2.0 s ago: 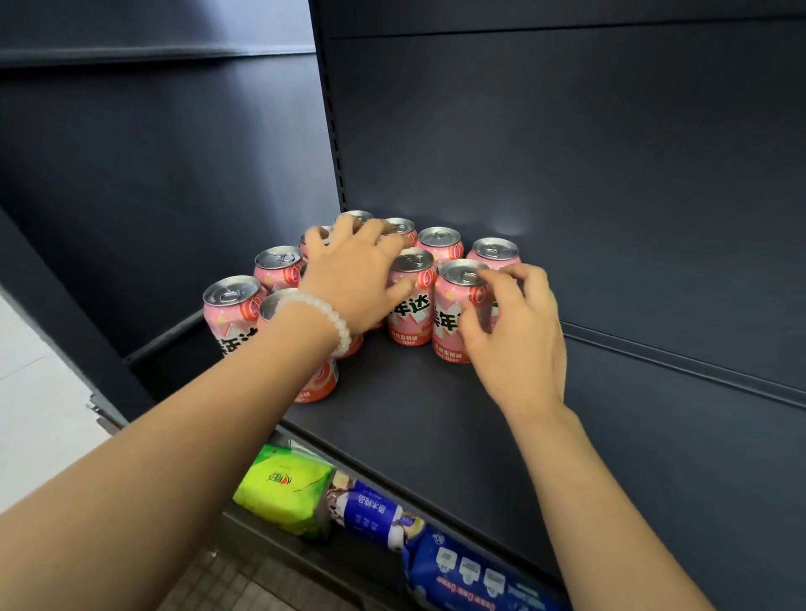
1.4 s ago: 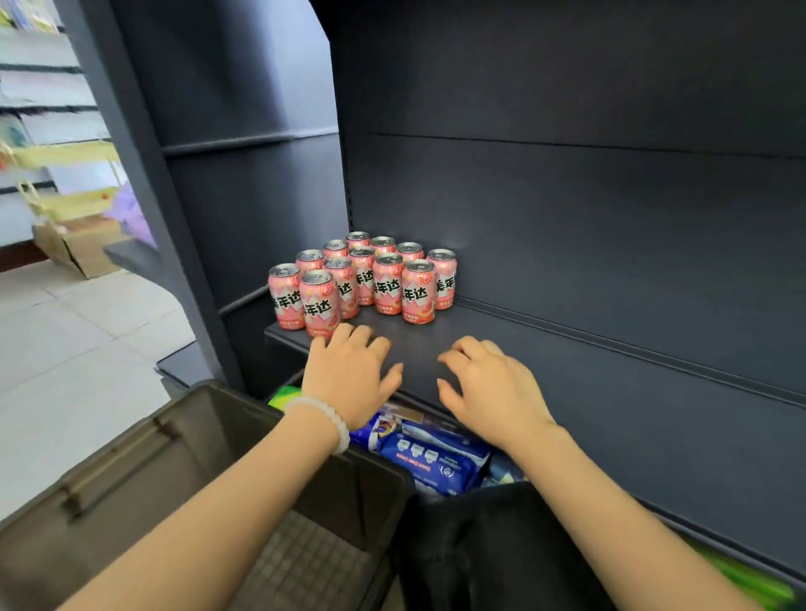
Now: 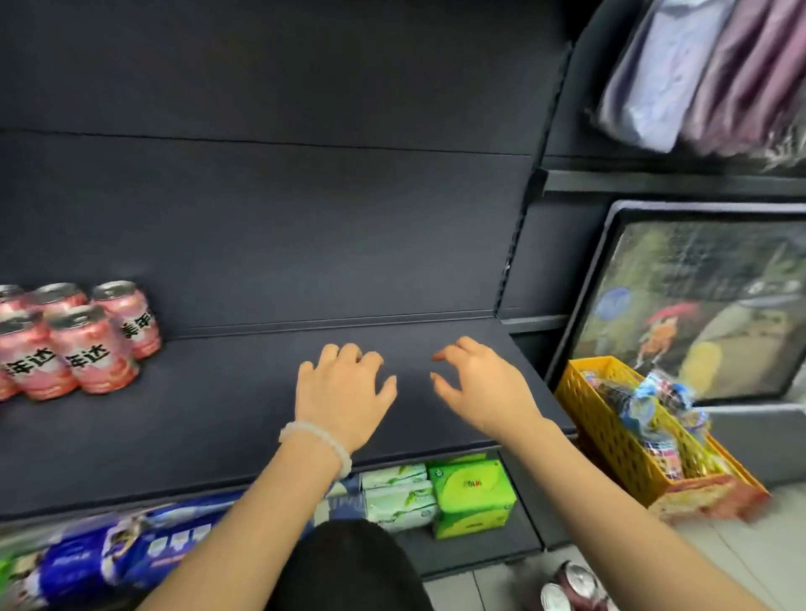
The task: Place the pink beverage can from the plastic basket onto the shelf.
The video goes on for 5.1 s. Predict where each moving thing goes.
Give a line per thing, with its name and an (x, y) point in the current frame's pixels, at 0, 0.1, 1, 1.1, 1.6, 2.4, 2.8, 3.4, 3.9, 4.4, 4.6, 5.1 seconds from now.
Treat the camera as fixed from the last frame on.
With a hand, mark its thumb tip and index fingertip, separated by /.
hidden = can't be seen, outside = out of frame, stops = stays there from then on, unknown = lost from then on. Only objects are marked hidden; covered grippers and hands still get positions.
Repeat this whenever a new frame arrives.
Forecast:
pink beverage can: hidden hidden hidden hidden outside outside outside outside (392, 514) (70, 427) outside outside
pink beverage can: hidden hidden hidden outside outside outside outside outside (471, 506) (202, 393) (132, 381) (65, 392)
left hand: (393, 369)/(380, 353) (388, 360)/(374, 347) (419, 396)/(405, 388) (421, 383)/(409, 376) (557, 474)/(536, 461) outside/(521, 605) outside outside/(509, 585) (428, 501)/(411, 454) (112, 388)/(82, 372) (18, 387)/outside outside
right hand: (430, 369)/(432, 350) (422, 358)/(425, 342) (474, 394)/(476, 380) (479, 387)/(481, 373) (603, 475)/(605, 459) outside outside outside/(551, 579) (451, 503)/(465, 458) (164, 389)/(187, 352) (95, 386)/(109, 344) (36, 388)/(24, 343)

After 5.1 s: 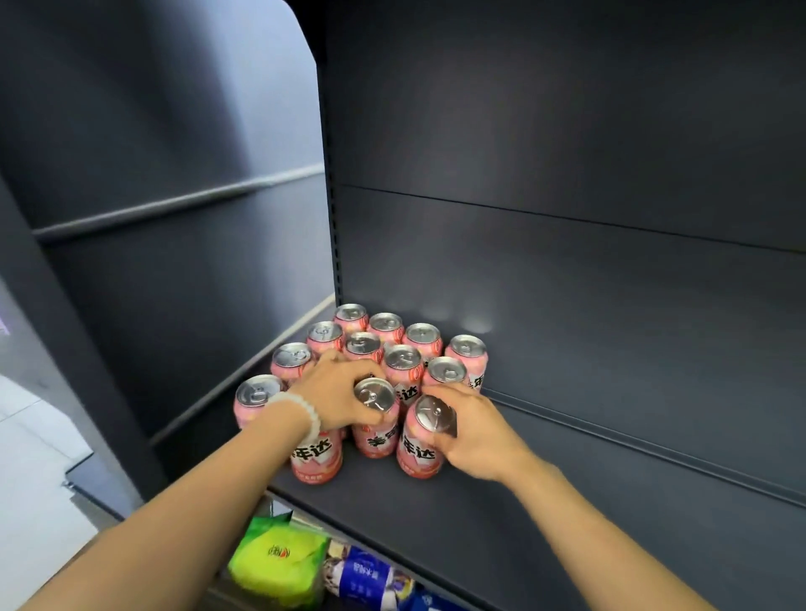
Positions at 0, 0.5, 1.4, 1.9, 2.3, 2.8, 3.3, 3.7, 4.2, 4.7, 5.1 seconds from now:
pink beverage can: (375, 418) (378, 416) (377, 414) (382, 391) stops
pink beverage can: (426, 437) (424, 433) (421, 436) (421, 408) stops
left hand: (389, 419)/(392, 382) (390, 414)/(393, 370) (380, 411)/(389, 360) (620, 551)/(577, 492) outside outside outside outside outside outside outside
right hand: (422, 435)/(417, 386) (417, 436)/(414, 381) (417, 432)/(414, 382) (702, 559)/(692, 502) outside outside outside outside outside unknown

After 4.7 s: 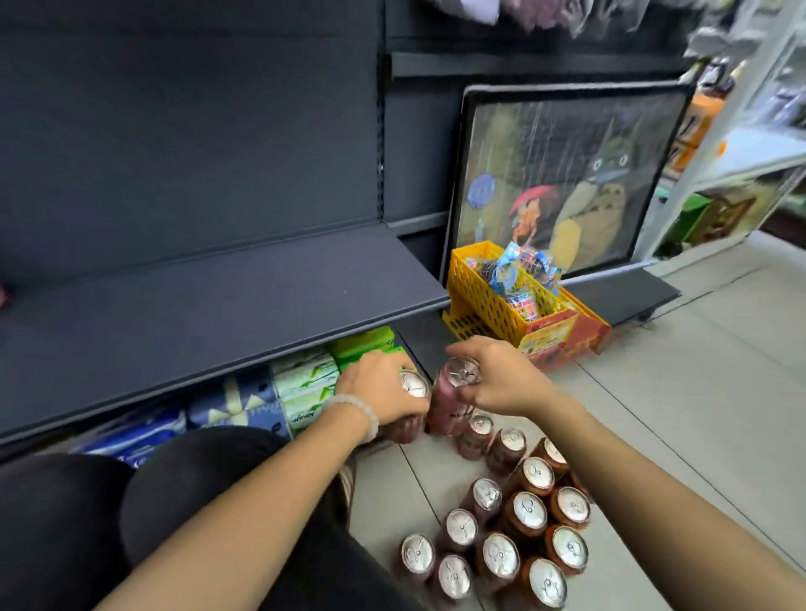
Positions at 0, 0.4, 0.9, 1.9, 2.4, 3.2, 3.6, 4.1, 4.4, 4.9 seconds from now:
pink beverage can: (405, 406) (216, 339) outside outside outside outside outside stops
pink beverage can: (453, 396) (287, 322) outside outside outside stops
left hand: (429, 400)/(418, 370) (231, 316)/(212, 292) outside outside outside outside outside (364, 314)/(358, 288) (473, 363)/(461, 343) (497, 435)/(489, 415)
right hand: (459, 388)/(448, 345) (272, 303)/(269, 255) outside outside outside outside outside (399, 329)/(406, 308) (506, 371)/(508, 360) (506, 435)/(511, 420)

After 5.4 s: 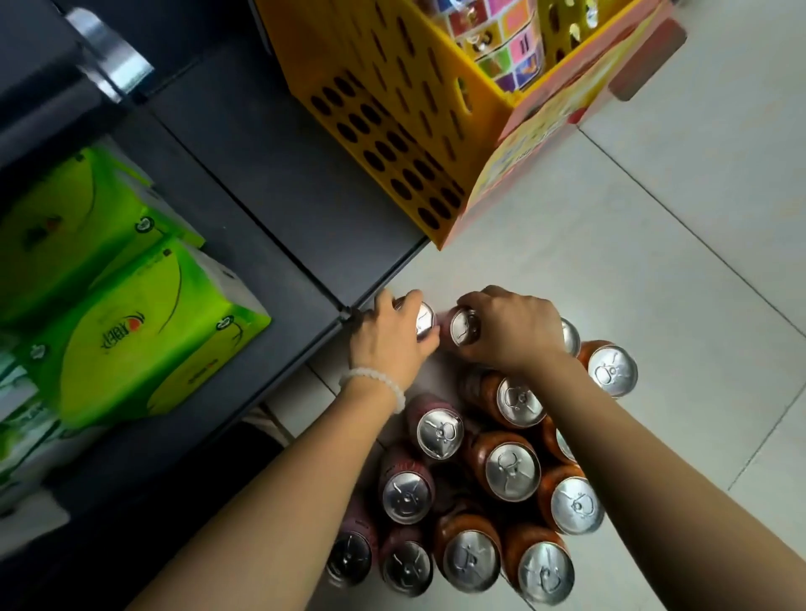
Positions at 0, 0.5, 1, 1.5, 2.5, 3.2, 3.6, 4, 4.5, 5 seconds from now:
pink beverage can: (417, 321) (387, 376) (121, 572) hidden hidden hidden hidden hidden hidden hidden
pink beverage can: (460, 328) (428, 346) (230, 546) hidden hidden hidden hidden hidden hidden hidden
left hand: (434, 326)/(413, 295) (406, 402)/(382, 353) outside/(18, 607) unknown
right hand: (448, 333)/(455, 300) (417, 389)/(420, 333) outside unknown

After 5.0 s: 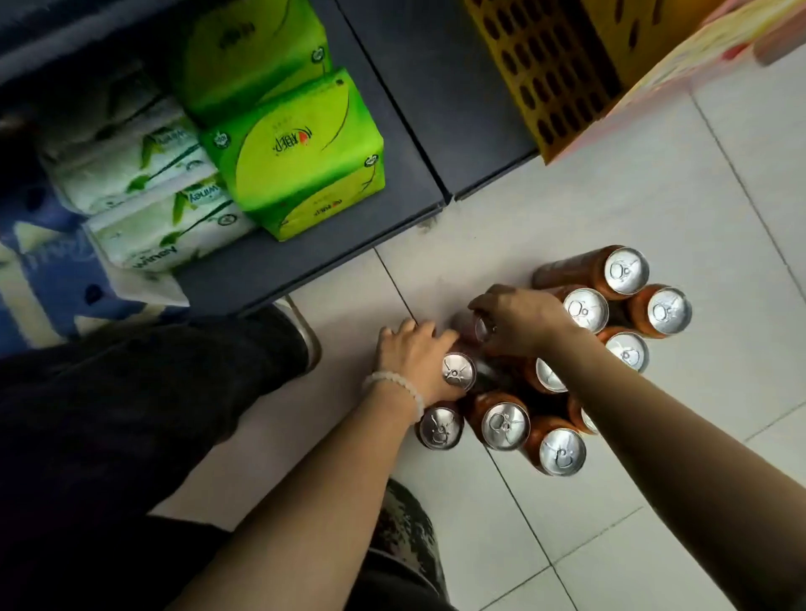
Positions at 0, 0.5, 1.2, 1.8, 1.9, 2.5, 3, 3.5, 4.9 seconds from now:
pink beverage can: (455, 372) (441, 363) (309, 375) hidden hidden hidden hidden hidden hidden
pink beverage can: (475, 325) (474, 325) (454, 337) hidden hidden hidden hidden hidden hidden
left hand: (464, 388)/(452, 336) (447, 388)/(434, 339) (359, 372)/(266, 307) unknown
right hand: (477, 337)/(467, 305) (484, 358)/(467, 307) (418, 408)/(420, 220) unknown

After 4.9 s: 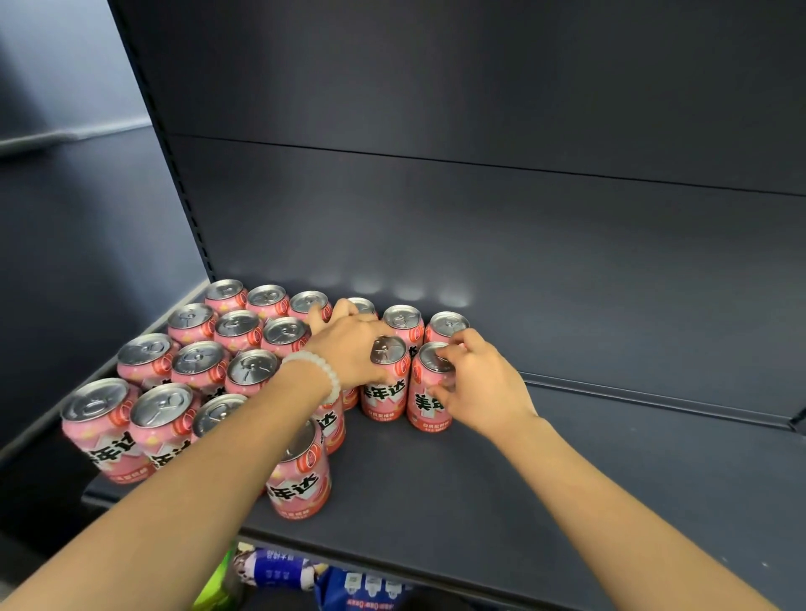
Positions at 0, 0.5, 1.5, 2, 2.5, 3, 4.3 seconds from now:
pink beverage can: (385, 378) (392, 400) hidden hidden hidden hidden hidden
left hand: (395, 374)/(403, 337) (431, 380)/(425, 345) outside outside outside outside outside
right hand: (431, 381)/(436, 353) (461, 382)/(463, 345) outside outside outside outside outside

